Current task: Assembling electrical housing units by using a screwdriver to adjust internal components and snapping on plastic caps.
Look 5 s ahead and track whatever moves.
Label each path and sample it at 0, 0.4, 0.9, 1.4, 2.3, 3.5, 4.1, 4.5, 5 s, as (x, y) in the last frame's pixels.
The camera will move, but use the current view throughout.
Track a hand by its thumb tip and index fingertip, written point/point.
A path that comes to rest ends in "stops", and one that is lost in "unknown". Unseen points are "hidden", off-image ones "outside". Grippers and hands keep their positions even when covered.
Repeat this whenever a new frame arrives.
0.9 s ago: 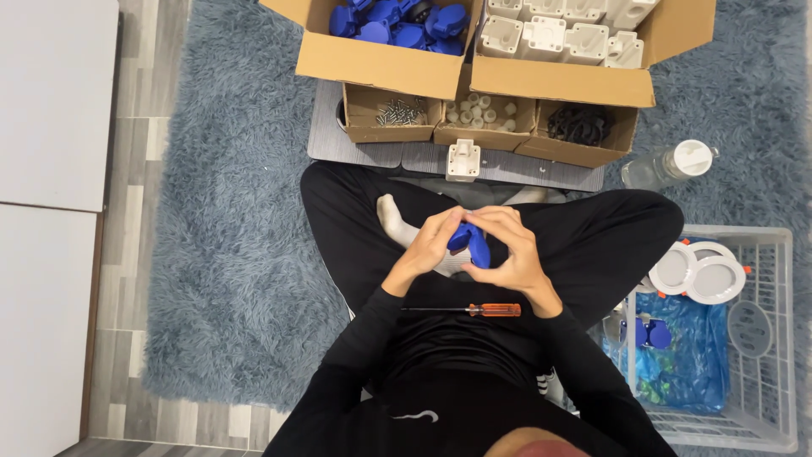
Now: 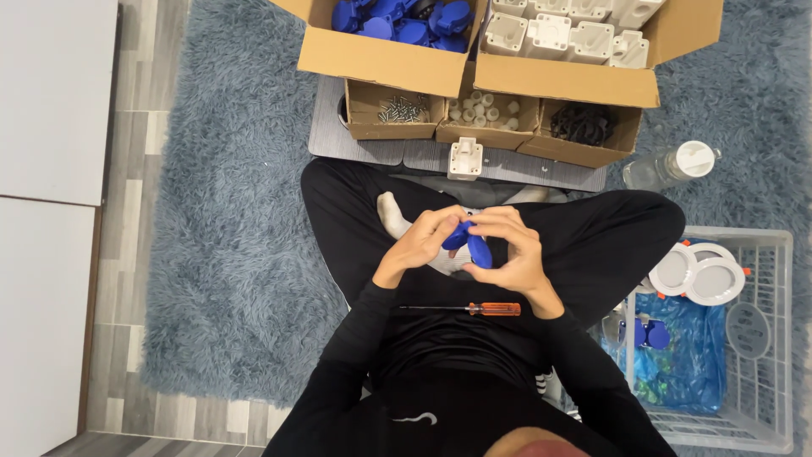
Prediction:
blue socket cap with hinged lid and black core: (468, 240) (471, 234) (469, 238) (472, 234) (470, 212) (470, 212) (473, 208) (473, 209) (477, 215)
left hand: (458, 214)/(470, 231) (472, 223)/(483, 208) (457, 220)/(474, 241) (469, 217)/(483, 210) (476, 236)/(479, 190) (466, 215)/(473, 188) (474, 228)/(475, 187) (469, 221)/(470, 187) (476, 231)/(481, 201)
right hand: (460, 267)/(470, 231) (454, 241)/(472, 215) (493, 251)/(482, 225) (455, 244)/(473, 211) (476, 224)/(485, 194) (473, 230)/(476, 212) (479, 222)/(485, 197) (472, 234)/(480, 201) (468, 227)/(482, 190)

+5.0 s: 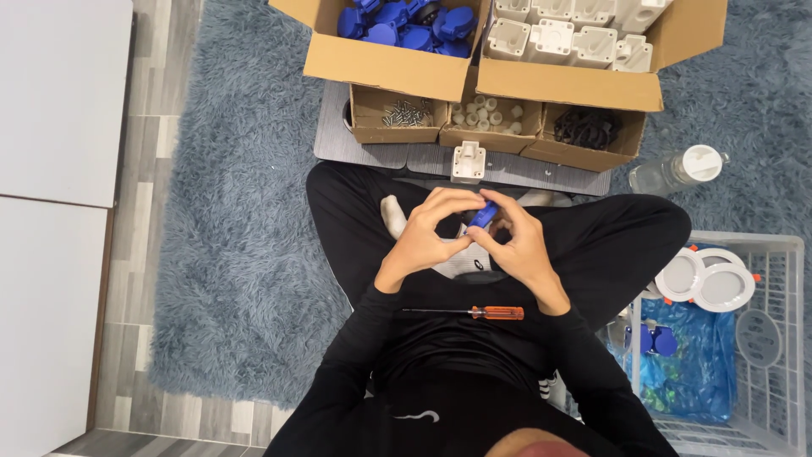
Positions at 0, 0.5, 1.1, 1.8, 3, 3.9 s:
left hand: (479, 234)/(484, 204) (478, 227)/(479, 188) (462, 209)/(484, 197) (453, 198)/(474, 202) (465, 211)/(473, 188) (466, 215)/(474, 185)
right hand: (471, 230)/(485, 193) (468, 234)/(476, 200) (460, 238)/(472, 209) (456, 249)/(477, 204) (472, 229)/(477, 209) (478, 225)/(483, 207)

